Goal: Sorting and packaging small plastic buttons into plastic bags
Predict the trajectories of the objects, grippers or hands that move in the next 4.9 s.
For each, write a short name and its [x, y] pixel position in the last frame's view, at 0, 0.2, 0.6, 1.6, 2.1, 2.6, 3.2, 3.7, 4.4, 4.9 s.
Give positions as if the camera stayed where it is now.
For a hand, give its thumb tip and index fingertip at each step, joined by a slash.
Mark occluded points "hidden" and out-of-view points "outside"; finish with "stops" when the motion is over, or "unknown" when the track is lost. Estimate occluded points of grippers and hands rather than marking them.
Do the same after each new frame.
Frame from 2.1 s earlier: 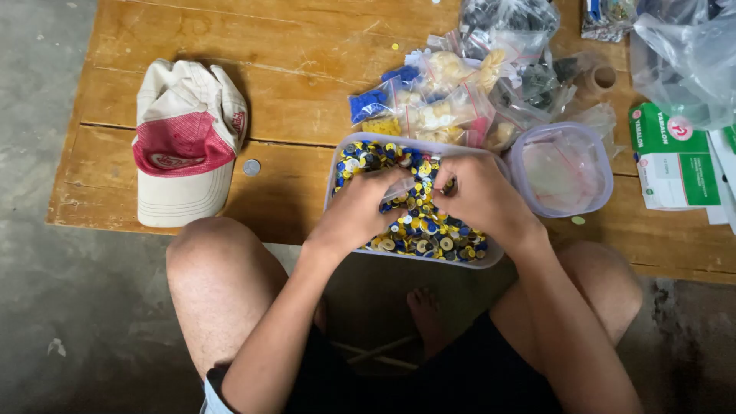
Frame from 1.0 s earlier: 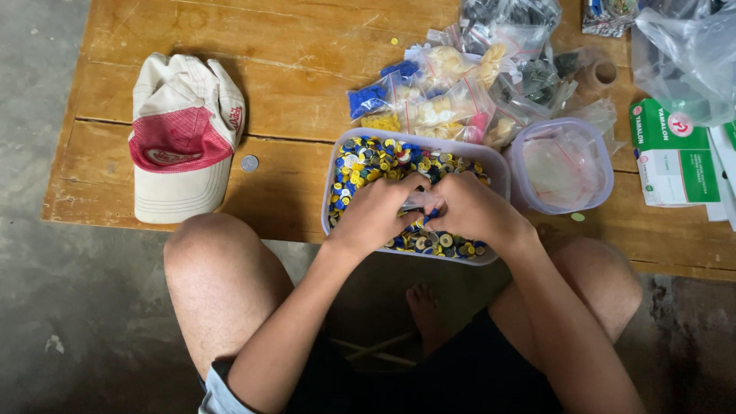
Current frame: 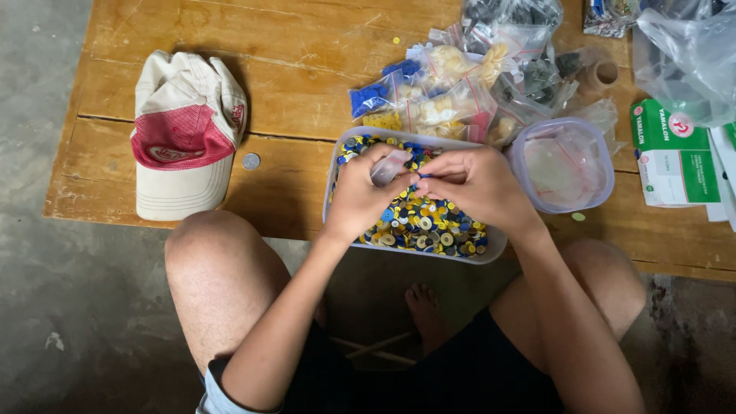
small clear zip bag: [389, 168] [407, 165] [403, 169] [371, 153] [390, 184] [396, 187] [374, 159] [377, 156] [393, 155] [380, 152]
blue button: [419, 175] [434, 157] [429, 158] hidden hidden hidden hidden hidden hidden hidden
blue button: hidden hidden hidden hidden hidden hidden [416, 164] [411, 166] [422, 146] hidden
left hand: [412, 174]/[410, 155] [406, 149]/[420, 160] [425, 169]/[430, 158] [397, 144]/[389, 133] [391, 208]/[396, 180] [390, 203]/[398, 180] [401, 177]/[402, 155] [404, 160]/[401, 146] [410, 146]/[417, 144] [378, 134]/[394, 140]
right hand: [425, 190]/[417, 175] [438, 164]/[429, 151] [437, 162]/[428, 151] [399, 201]/[393, 199] [415, 189]/[412, 185] [422, 191]/[423, 182] [421, 163]/[419, 156] [417, 171]/[412, 162] [438, 142]/[424, 135] [421, 159]/[415, 150]

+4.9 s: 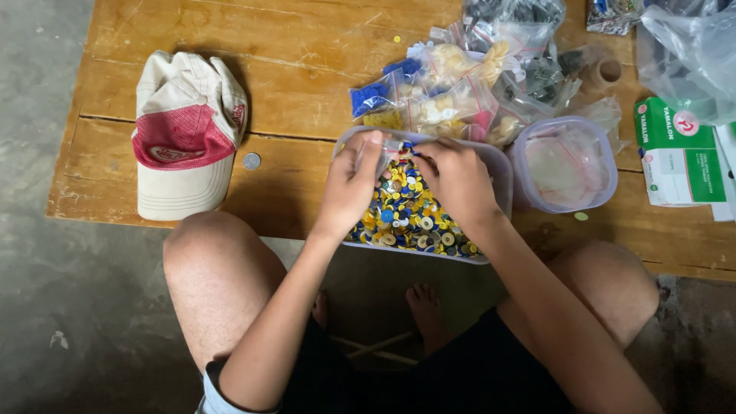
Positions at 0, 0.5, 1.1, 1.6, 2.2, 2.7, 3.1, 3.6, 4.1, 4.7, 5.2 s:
small clear zip bag: [379, 153] [382, 164] [392, 166] [389, 166] [367, 158] [364, 142] [368, 154] [375, 158] [379, 158] [383, 162] [383, 163]
left hand: [377, 134]/[394, 140] [402, 153]/[401, 145] [409, 154]/[411, 148] [395, 150]/[391, 144] [398, 147]/[368, 133] [371, 140]/[374, 134] [385, 155]/[379, 141] [380, 170]/[379, 144] [381, 169]/[382, 144] [391, 173]/[387, 153] [390, 174]/[388, 154]
right hand: [421, 159]/[415, 150] [428, 154]/[421, 149] [421, 153]/[410, 142] [424, 167]/[415, 157] [411, 185]/[405, 175] [403, 172]/[403, 160] [402, 165]/[397, 159] [424, 166]/[426, 166] [420, 169]/[422, 162] [417, 171]/[412, 164] [431, 164]/[414, 149]

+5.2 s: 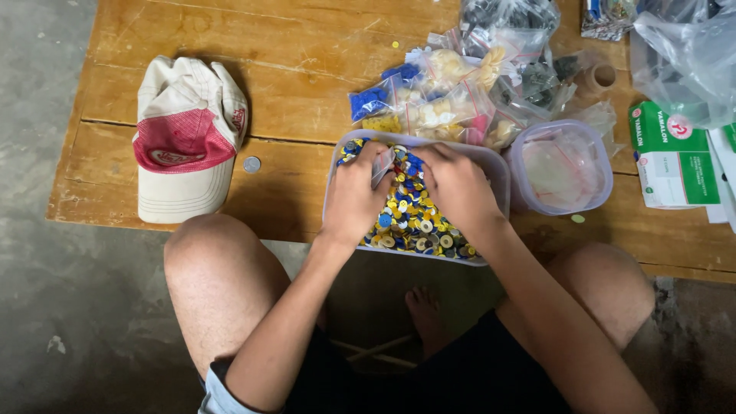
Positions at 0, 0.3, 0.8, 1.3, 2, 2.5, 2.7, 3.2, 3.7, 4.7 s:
handful of mostly blue buttons: hidden hidden [407, 179] [406, 173] [406, 166] [410, 164] [413, 165] [417, 174] stops
left hand: [389, 176]/[387, 155] [392, 171]/[387, 153] [398, 190]/[388, 167] [392, 178]/[385, 159] [403, 178]/[400, 141] [404, 174]/[401, 135] [406, 173]/[400, 137] [412, 173]/[414, 144] [405, 178]/[407, 165] [409, 174]/[406, 164]
right hand: [430, 165]/[412, 151] [421, 167]/[407, 149] [414, 185]/[406, 175] [415, 176]/[400, 172] [414, 165]/[405, 157] [409, 157]/[398, 148] [416, 161]/[405, 155] [422, 159]/[403, 157] [423, 154]/[407, 153] [414, 164]/[398, 159]

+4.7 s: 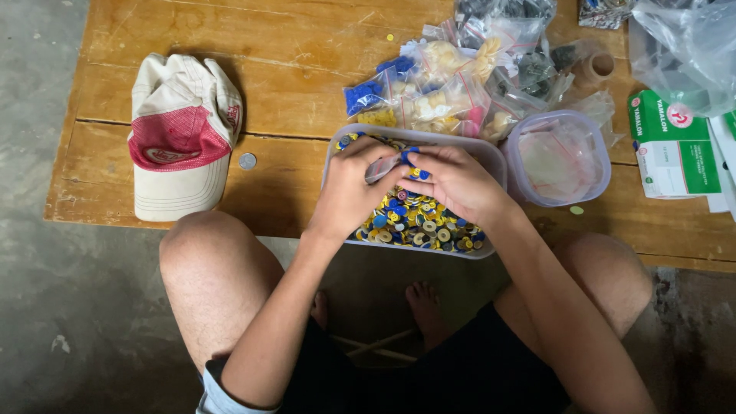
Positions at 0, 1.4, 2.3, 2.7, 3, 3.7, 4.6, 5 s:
small clear zip bag: [382, 168] [372, 167] [390, 183] [390, 184] [391, 185] [398, 183] [387, 177] [370, 167]
handful of mostly blue buttons: [415, 164] [414, 163] [417, 179] [420, 181] [419, 181] [424, 175] [421, 172] [416, 168]
left hand: [404, 169]/[400, 159] [393, 163]/[396, 154] [399, 182]/[408, 173] [406, 181]/[411, 180] [404, 183]/[411, 182] [409, 171]/[412, 169] [405, 169]/[409, 168] [383, 164]/[390, 154]

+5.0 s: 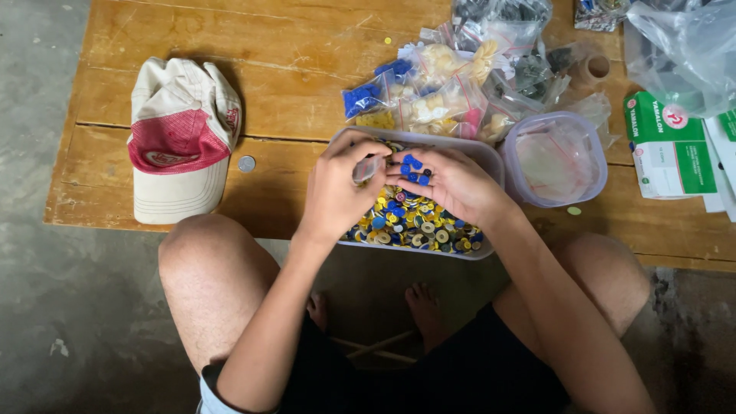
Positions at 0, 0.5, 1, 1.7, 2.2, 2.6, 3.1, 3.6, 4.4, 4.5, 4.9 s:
small clear zip bag: [368, 169] [402, 192] [376, 164] [386, 173] [389, 173] [399, 171] [394, 165] [388, 159] [365, 157] stops
handful of mostly blue buttons: [414, 170] [415, 189] [429, 171] [436, 168] [424, 159] [418, 156] [402, 155] hidden hidden hidden hidden
left hand: [381, 166]/[388, 156] [395, 190]/[412, 182] [396, 158]/[394, 146] [412, 178]/[401, 152] [416, 187]/[395, 142] [418, 190]/[394, 139] [417, 177]/[387, 135] [423, 166]/[391, 146] [387, 139]/[378, 133] [378, 136]/[375, 135] [390, 145]/[371, 132]
right hand: [409, 151]/[392, 153] [412, 147]/[390, 164] [418, 153]/[403, 154] [433, 153]/[410, 147] [429, 137]/[403, 131] [423, 145]/[402, 126] [415, 143]/[393, 124] [460, 128]/[436, 101] [408, 178]/[401, 174] [405, 180]/[403, 174] [412, 169]/[404, 164]

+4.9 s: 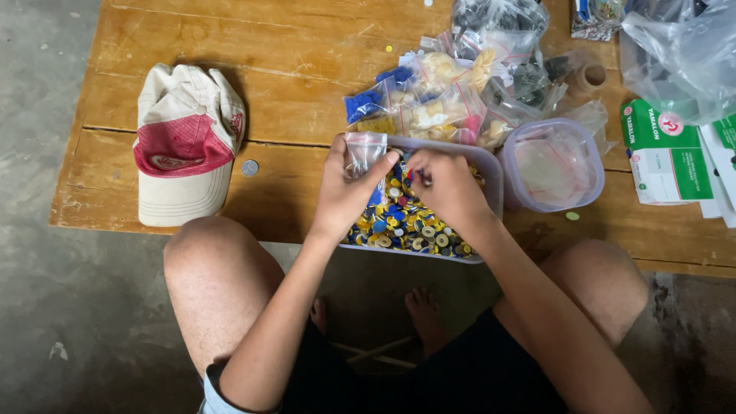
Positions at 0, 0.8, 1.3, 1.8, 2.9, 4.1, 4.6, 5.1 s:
small clear zip bag: [367, 162] [375, 163] [385, 169] [389, 170] [388, 166] [391, 196] [388, 197] [373, 171]
blue button: hidden hidden hidden hidden hidden [412, 188] [410, 192] [402, 173]
left hand: [391, 151]/[372, 138] [401, 164]/[381, 148] [409, 173]/[394, 141] [404, 183]/[393, 138] [410, 169]/[390, 131] [401, 213]/[400, 196] [394, 207]/[402, 195] [393, 175]/[395, 165]
right hand: [412, 175]/[405, 169] [397, 178]/[396, 170] [420, 167]/[419, 151] [420, 165]/[417, 151] [428, 151]/[419, 134] [416, 192]/[412, 185] [414, 193]/[407, 185] [414, 181]/[404, 167]

